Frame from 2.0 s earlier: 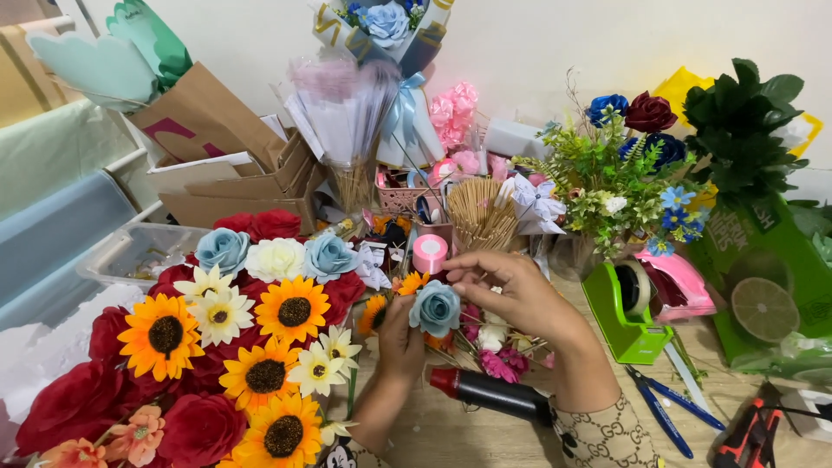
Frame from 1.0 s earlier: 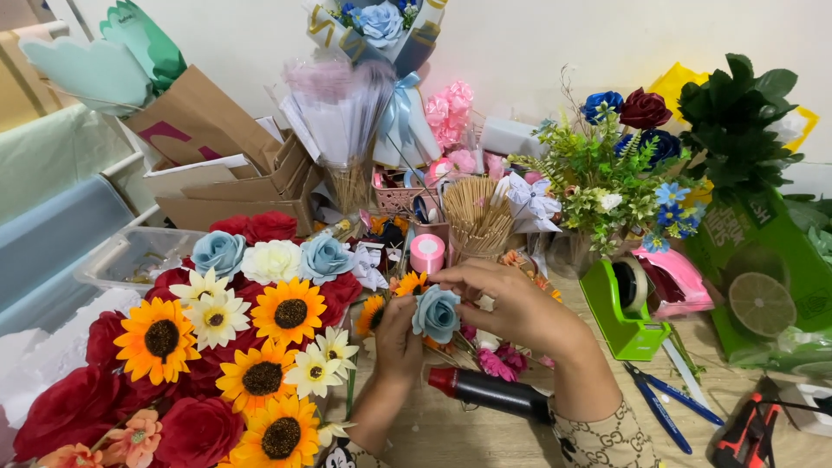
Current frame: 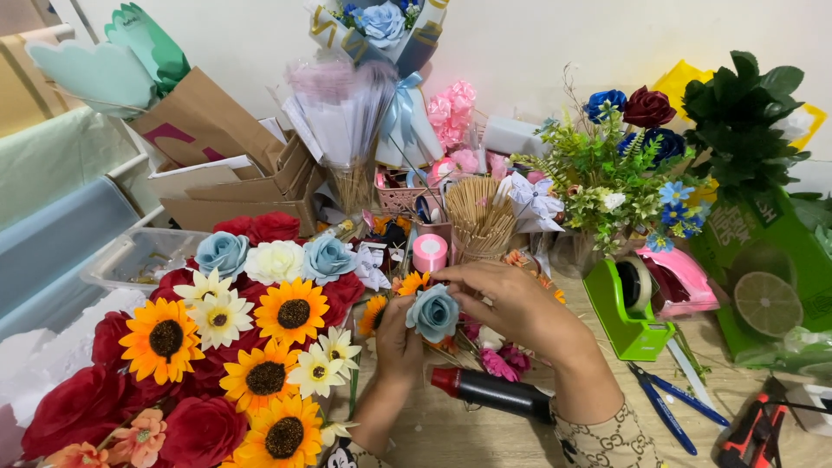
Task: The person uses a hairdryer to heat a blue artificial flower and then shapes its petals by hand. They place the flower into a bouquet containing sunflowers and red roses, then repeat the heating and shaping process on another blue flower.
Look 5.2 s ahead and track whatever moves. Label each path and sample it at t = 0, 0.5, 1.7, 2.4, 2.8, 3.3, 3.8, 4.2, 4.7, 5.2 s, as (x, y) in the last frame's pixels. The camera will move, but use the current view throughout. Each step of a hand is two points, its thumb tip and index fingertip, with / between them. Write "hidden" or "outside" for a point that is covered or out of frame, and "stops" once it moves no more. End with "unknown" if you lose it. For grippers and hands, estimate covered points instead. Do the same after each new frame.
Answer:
light blue artificial rose: (433, 313) (434, 312) (453, 325) (443, 324) (442, 318) (434, 314) (432, 312) (442, 317) (436, 313) (436, 326)
left hand: (420, 315)/(428, 302) (420, 315)/(428, 300) (432, 319)/(436, 305) (429, 318)/(437, 306) (430, 316)/(432, 295) (434, 321)/(428, 297) (432, 323)/(423, 293) (439, 325)/(435, 296) (433, 323)/(415, 293) (432, 321)/(414, 294)

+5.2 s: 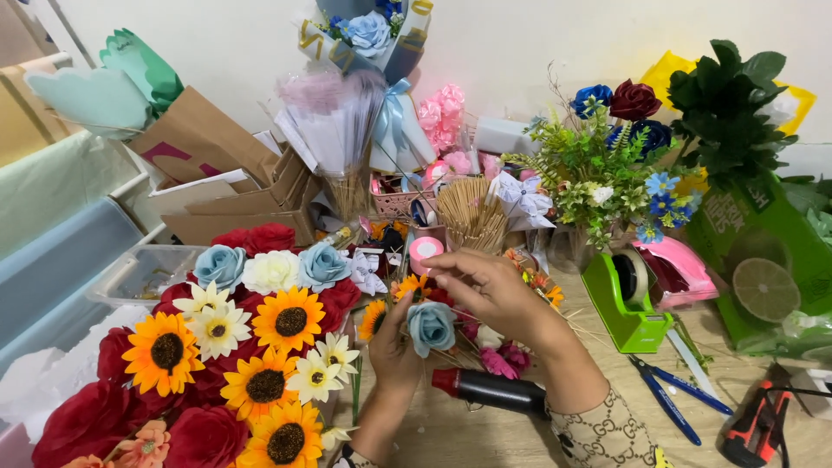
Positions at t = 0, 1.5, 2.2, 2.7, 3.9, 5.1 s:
light blue artificial rose: (430, 328) (433, 326) (439, 313) (435, 315) (433, 320) (431, 342)
left hand: (427, 324)/(407, 297) (420, 322)/(419, 300) (407, 320)/(404, 291) (424, 308)/(424, 293) (446, 330)/(403, 280) (445, 321)/(436, 324)
right hand: (437, 286)/(418, 266) (440, 306)/(409, 282) (438, 294)/(426, 251) (433, 303)/(413, 270) (443, 306)/(413, 258) (418, 325)/(414, 335)

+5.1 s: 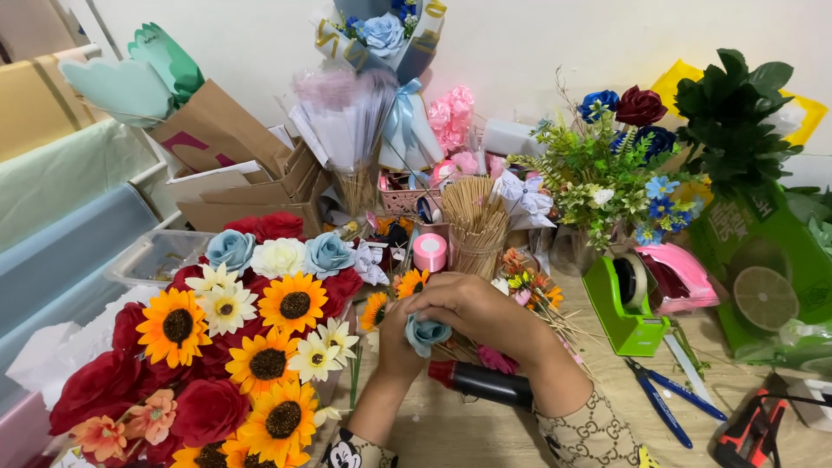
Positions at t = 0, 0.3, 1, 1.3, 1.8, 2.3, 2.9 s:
light blue artificial rose: (426, 331) (431, 329) (412, 310) (418, 313) (369, 295) (405, 322) (442, 320)
left hand: (441, 313)/(433, 316) (446, 311)/(436, 319) (430, 308)/(418, 288) (434, 310)/(431, 299) (402, 301)/(399, 278) (424, 334)/(389, 296) (389, 341)/(378, 317)
right hand: (414, 313)/(410, 322) (417, 313)/(420, 314) (406, 324)/(390, 298) (427, 304)/(419, 287) (416, 324)/(410, 310) (421, 308)/(426, 316) (432, 302)/(428, 299)

